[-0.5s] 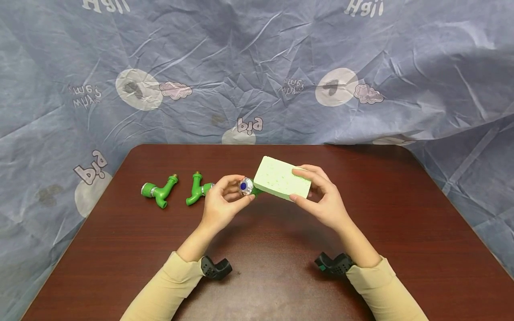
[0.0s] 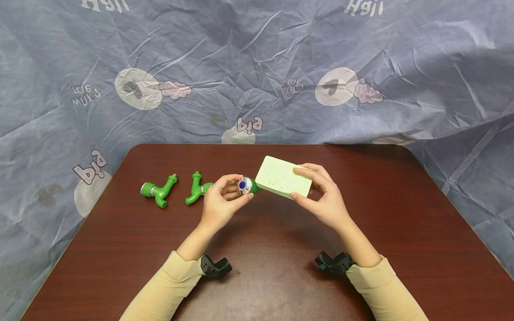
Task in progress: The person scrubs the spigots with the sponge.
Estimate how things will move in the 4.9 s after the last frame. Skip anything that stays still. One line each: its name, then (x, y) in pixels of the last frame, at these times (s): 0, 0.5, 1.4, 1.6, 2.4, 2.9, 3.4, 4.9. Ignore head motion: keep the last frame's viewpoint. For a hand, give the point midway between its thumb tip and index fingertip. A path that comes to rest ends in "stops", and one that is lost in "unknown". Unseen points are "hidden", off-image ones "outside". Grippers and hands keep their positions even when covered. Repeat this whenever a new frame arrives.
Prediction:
light green sponge: (284, 177) (281, 177) (284, 174) (291, 167) (291, 169) (284, 174) (284, 176) (276, 183)
left hand: (253, 188) (254, 189) (248, 184) (246, 184) (248, 182) (246, 180) (246, 178) (248, 182)
right hand: (299, 183) (295, 185) (300, 181) (306, 177) (308, 176) (301, 183) (301, 185) (293, 191)

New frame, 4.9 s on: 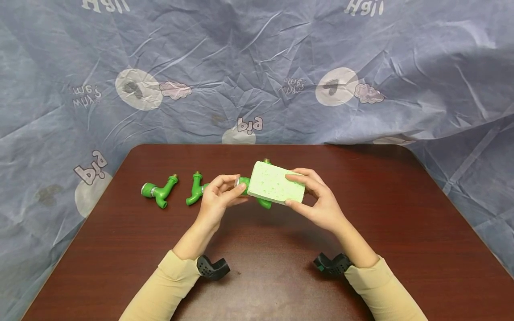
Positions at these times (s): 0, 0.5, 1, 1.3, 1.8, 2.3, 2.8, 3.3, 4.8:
green spigot: (245, 185) (246, 190) (268, 165) (248, 188) (255, 180) (255, 184) (254, 186) (254, 187) (250, 184)
light green sponge: (276, 184) (277, 184) (271, 186) (279, 182) (295, 171) (290, 175) (290, 174) (289, 178) (295, 175)
left hand: (248, 182) (253, 192) (257, 194) (253, 189) (247, 184) (250, 195) (257, 194) (256, 194) (252, 191)
right hand: (293, 192) (294, 192) (288, 195) (297, 189) (311, 178) (307, 182) (308, 181) (307, 185) (313, 181)

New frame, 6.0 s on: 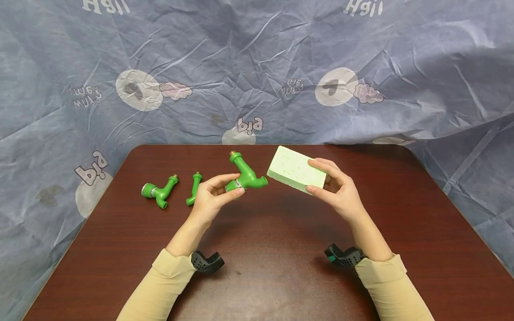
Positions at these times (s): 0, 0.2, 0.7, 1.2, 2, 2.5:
green spigot: (245, 177) (244, 178) (244, 181) (243, 187) (242, 194) (242, 195)
light green sponge: (296, 170) (296, 170) (294, 172) (294, 178) (293, 185) (293, 187)
left hand: (245, 184) (243, 183) (243, 185) (242, 189) (240, 192) (240, 194)
right hand: (314, 176) (313, 176) (309, 177) (308, 182) (307, 189) (305, 191)

